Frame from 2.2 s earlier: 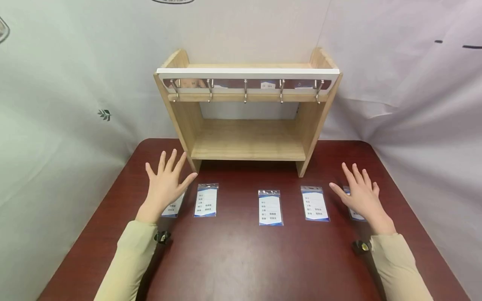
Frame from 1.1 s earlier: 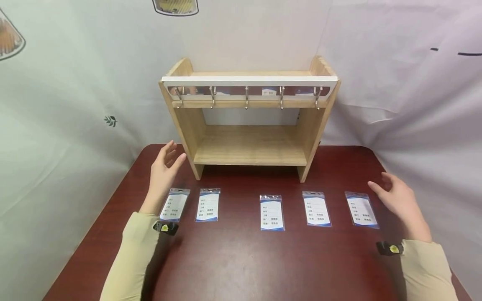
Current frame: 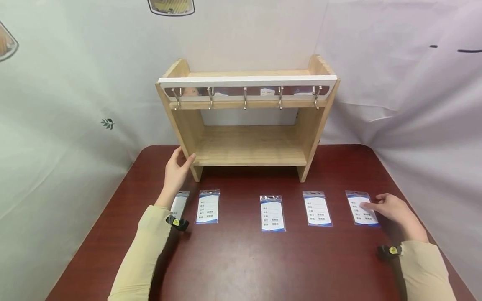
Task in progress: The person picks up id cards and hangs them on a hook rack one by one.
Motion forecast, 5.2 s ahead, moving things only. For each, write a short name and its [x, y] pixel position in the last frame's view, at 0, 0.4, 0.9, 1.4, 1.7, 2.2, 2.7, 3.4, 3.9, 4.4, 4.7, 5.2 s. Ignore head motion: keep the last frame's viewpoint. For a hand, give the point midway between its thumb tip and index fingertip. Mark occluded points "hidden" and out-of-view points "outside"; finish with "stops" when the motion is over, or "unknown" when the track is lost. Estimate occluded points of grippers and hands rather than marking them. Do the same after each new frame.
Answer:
blue and white ID card: [362, 209] [362, 210] [359, 208] [358, 201] [358, 197] [355, 168] [358, 142] [346, 124] [324, 127] [319, 132] stops
right hand: [372, 204] [367, 206] [363, 209] unknown

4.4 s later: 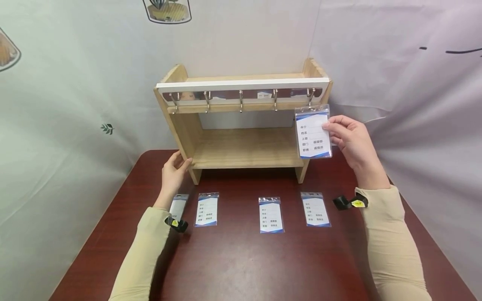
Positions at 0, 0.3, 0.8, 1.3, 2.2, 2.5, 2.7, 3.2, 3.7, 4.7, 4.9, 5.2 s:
blue and white ID card: [313, 133] [312, 134] [310, 133] [308, 131] [305, 128] stops
right hand: [324, 124] [322, 125] [319, 125] [315, 123] [315, 129] [316, 131] [317, 133] [323, 144] [326, 161] [320, 189] [320, 192] [318, 196]

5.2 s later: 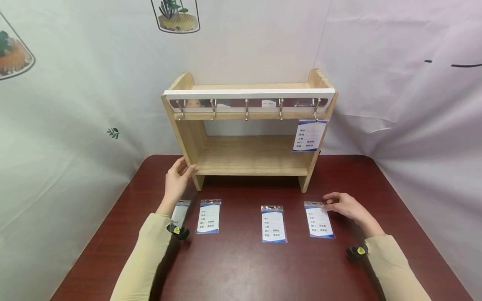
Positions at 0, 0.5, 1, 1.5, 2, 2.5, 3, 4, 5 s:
blue and white ID card: [319, 220] [319, 220] [319, 221] [318, 222] [317, 222] [318, 219] [316, 214] [307, 195] [300, 168]
right hand: [322, 206] [321, 210] [322, 212] [323, 214] [324, 214] [326, 211] [323, 202] [317, 182] [312, 151]

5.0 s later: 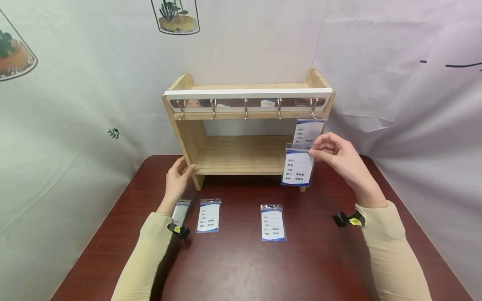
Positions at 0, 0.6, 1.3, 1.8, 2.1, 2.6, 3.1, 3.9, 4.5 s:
blue and white ID card: [298, 166] [292, 149] [284, 143] [279, 142] stops
right hand: [311, 149] [304, 131] [295, 123] [289, 119] [288, 119] [287, 118] stops

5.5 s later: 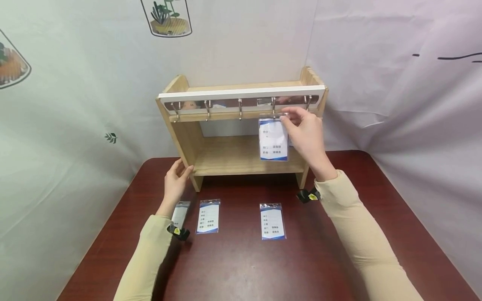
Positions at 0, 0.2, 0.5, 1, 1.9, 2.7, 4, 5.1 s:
right hand: [280, 113] [280, 112] [279, 112] [280, 112] [295, 119] [296, 138] [294, 169] [291, 186]

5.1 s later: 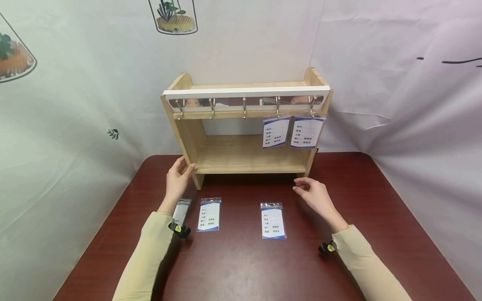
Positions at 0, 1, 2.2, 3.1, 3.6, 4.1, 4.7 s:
right hand: [293, 186] [287, 195] [278, 207] [278, 209] [278, 209] [279, 210] [275, 201]

